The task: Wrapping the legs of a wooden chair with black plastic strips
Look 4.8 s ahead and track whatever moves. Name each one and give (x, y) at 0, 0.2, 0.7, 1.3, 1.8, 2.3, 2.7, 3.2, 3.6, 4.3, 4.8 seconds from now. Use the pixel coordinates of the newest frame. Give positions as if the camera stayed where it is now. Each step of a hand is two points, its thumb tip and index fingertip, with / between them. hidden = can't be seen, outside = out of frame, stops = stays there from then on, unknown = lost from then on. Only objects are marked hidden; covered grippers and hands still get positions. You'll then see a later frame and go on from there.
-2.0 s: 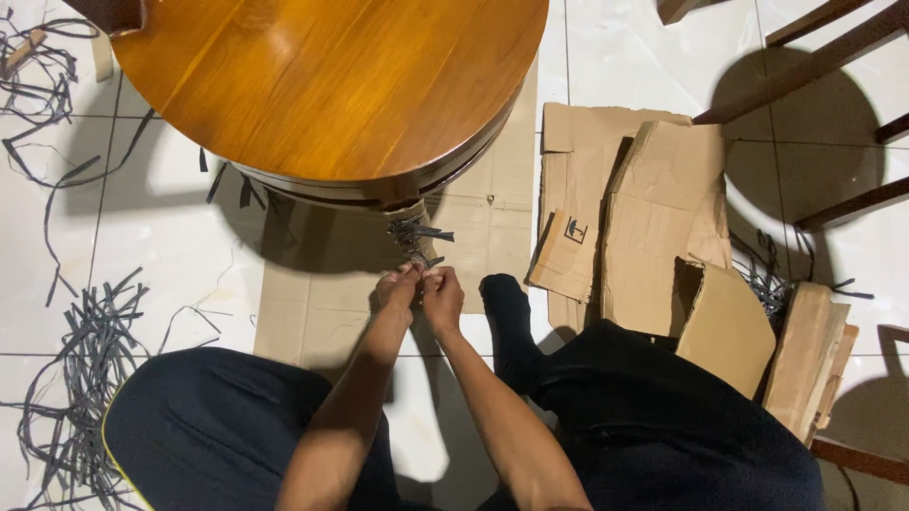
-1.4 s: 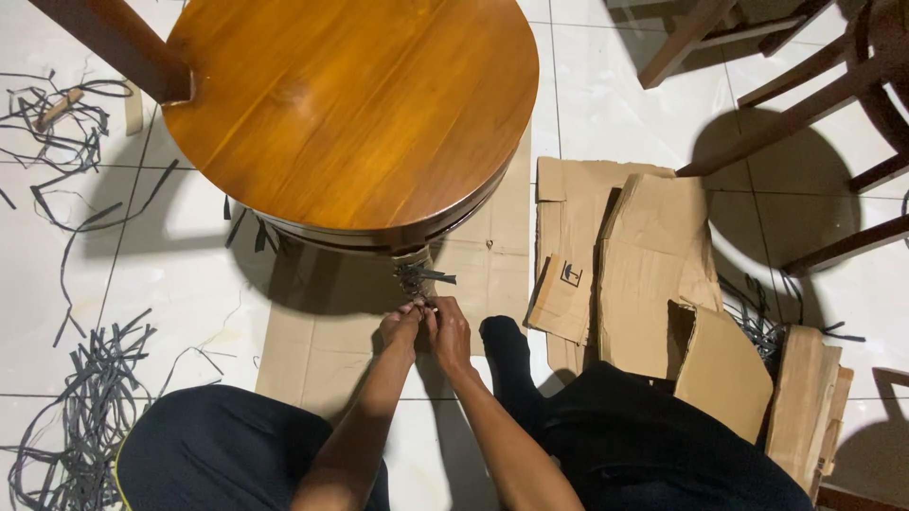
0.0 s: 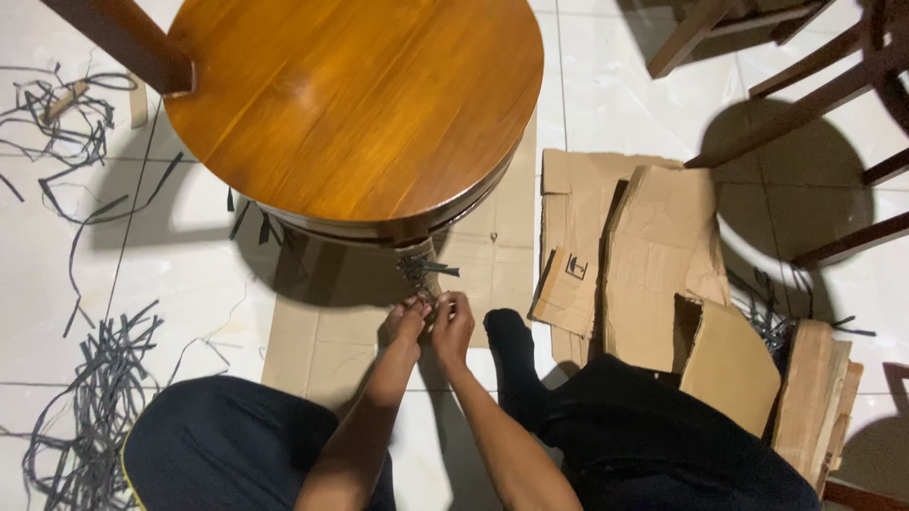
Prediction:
left hand: (423, 298)/(422, 299) (421, 313)/(420, 311) (425, 314)/(425, 321) (419, 313)/(416, 323) (412, 293)/(418, 295) (435, 297)/(433, 297) (438, 301)/(436, 301) (431, 300)/(435, 303) (432, 302)/(439, 307) (433, 296)/(438, 306) (431, 299)/(431, 307)
right hand: (445, 296)/(441, 300) (458, 292)/(452, 298) (462, 288)/(455, 292) (451, 287)/(449, 290) (454, 280)/(450, 285) (450, 303)/(447, 306) (450, 298)/(447, 293) (446, 296)/(445, 292) (443, 299)/(444, 297) stops

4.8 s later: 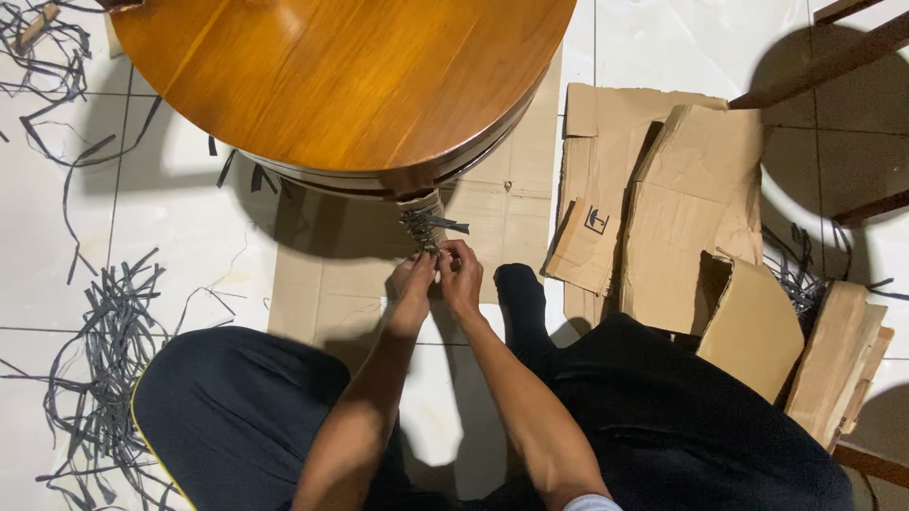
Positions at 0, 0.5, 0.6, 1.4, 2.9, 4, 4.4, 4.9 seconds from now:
black plastic strip: (435, 251) (428, 254) (428, 254) (431, 254) (425, 259) (428, 267) stops
left hand: (430, 247)/(430, 255) (422, 257)/(424, 260) (420, 259)/(424, 262) (431, 259)/(426, 258) (423, 248)/(422, 258) (423, 257)/(424, 262) (424, 258)/(424, 266) (406, 252)/(414, 260)

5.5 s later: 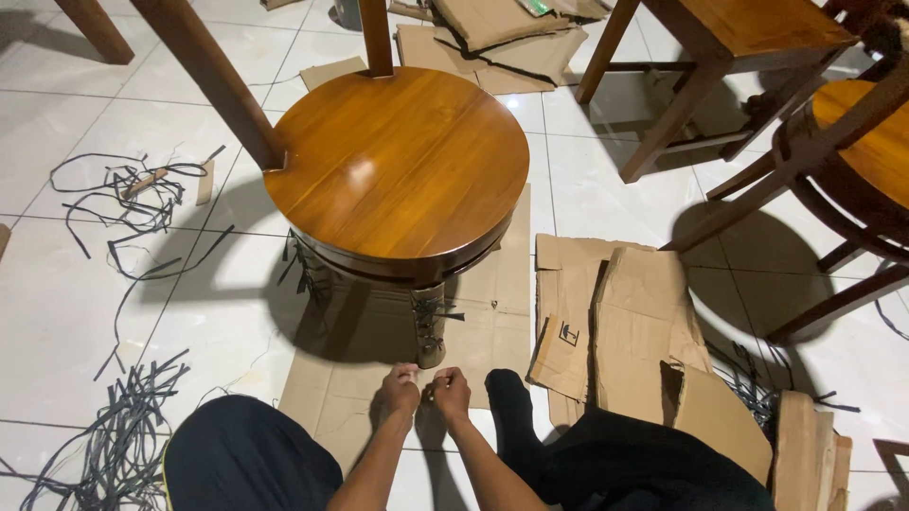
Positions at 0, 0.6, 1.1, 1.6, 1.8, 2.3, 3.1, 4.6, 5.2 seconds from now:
round-seat wooden chair: (396, 173) (396, 173) (396, 173) (395, 185) (404, 194) (409, 196) (407, 169) stops
left hand: (406, 390)/(415, 367) (392, 366)/(405, 368) (333, 389)/(343, 396) (329, 224)/(287, 238) (342, 230)/(293, 236) (322, 222)/(277, 216) (293, 253)/(289, 250) (122, 436)/(116, 420) (183, 454)/(175, 444)
right hand: (441, 379)/(438, 378) (449, 359)/(440, 369) (498, 227)/(498, 217) (493, 180)/(493, 207) (498, 180)/(495, 205) (498, 189)/(499, 218) (483, 217)/(512, 193) (289, 381)/(277, 357) (304, 427)/(290, 409)

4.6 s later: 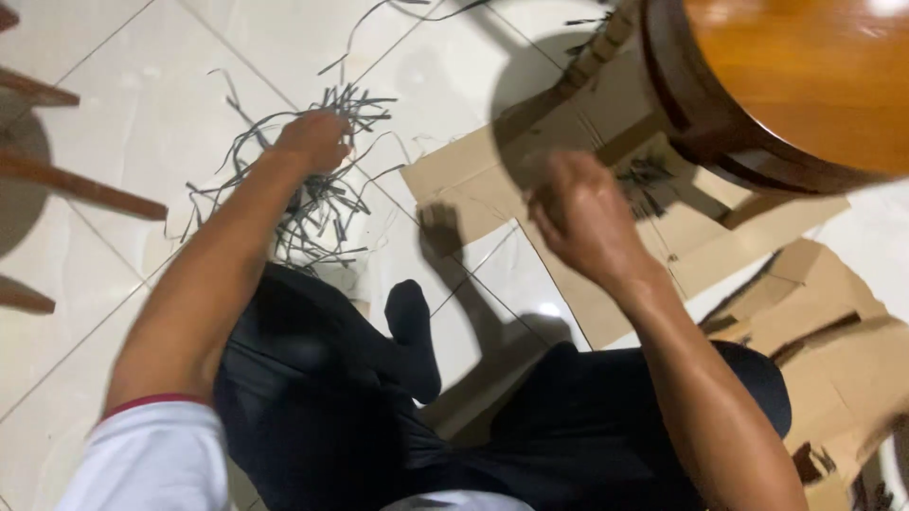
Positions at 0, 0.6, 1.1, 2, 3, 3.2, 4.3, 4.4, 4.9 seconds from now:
black plastic strip: hidden hidden (274, 172) (312, 199) (411, 200) (506, 271) (599, 254) (574, 244) (546, 256)
left hand: (348, 148)/(347, 132) (357, 193)/(356, 181) (300, 177)/(293, 174) (325, 201)/(316, 192) (425, 191)/(426, 194) (513, 272)/(517, 279) (537, 250)/(531, 224) (538, 243)/(533, 242) (533, 254)/(526, 261)
right hand: (530, 210)/(536, 182) (495, 253)/(490, 230) (504, 261)/(498, 239) (511, 262)/(510, 247) (513, 231)/(498, 228) (528, 235)/(503, 226) (602, 275)/(592, 270) (588, 263)/(580, 258) (561, 251)/(570, 252)

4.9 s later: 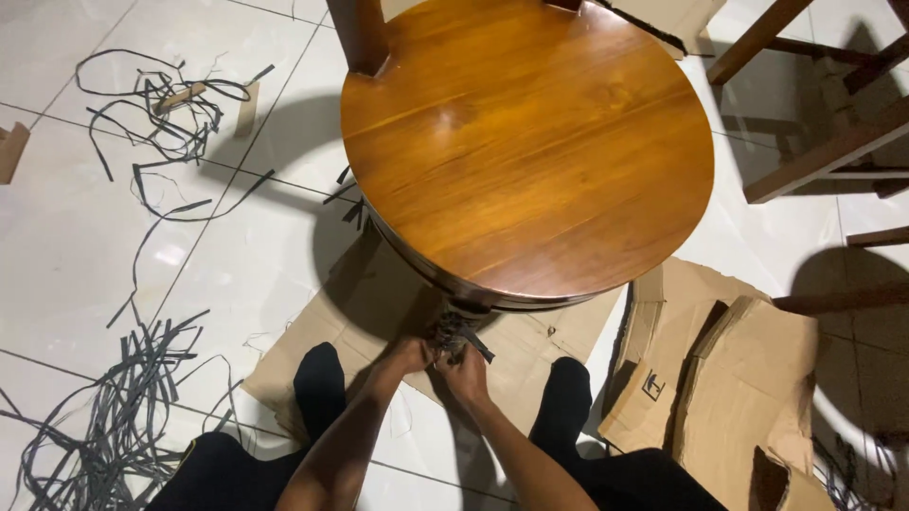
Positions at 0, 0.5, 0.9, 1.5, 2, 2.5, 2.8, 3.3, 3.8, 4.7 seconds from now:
black plastic strip: (439, 353) (435, 354) (432, 352) (430, 355) (421, 359) (426, 359) (428, 353) (434, 355) stops
left hand: (431, 348)/(429, 356) (424, 357)/(424, 362) (412, 344)/(410, 357) (407, 371)/(416, 372) (419, 379)/(423, 380) (427, 388)/(428, 384) (416, 350)/(424, 349) (429, 350)/(433, 348) (435, 357)/(434, 353) (428, 368)/(428, 364)
right hand: (442, 357)/(452, 350) (435, 351)/(439, 351) (442, 353)/(452, 349) (447, 359)/(444, 364) (440, 358)/(431, 365) (438, 355)/(428, 362) (435, 358)/(428, 366) (436, 366)/(428, 376) (435, 370)/(428, 381) (437, 359)/(436, 362)

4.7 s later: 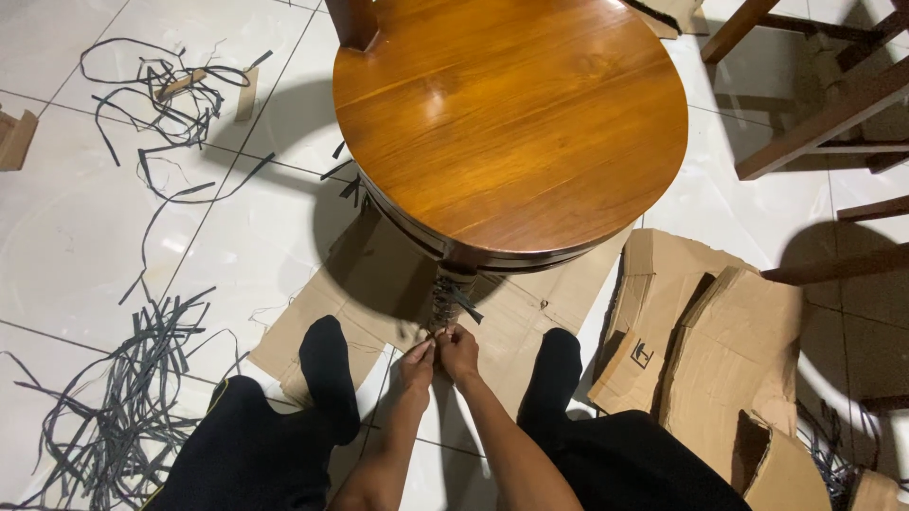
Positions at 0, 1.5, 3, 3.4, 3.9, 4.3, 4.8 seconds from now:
left hand: (432, 344)/(432, 340) (427, 327)/(428, 331) (423, 324)/(428, 326) (426, 329)/(428, 331) (437, 327)/(436, 328) stops

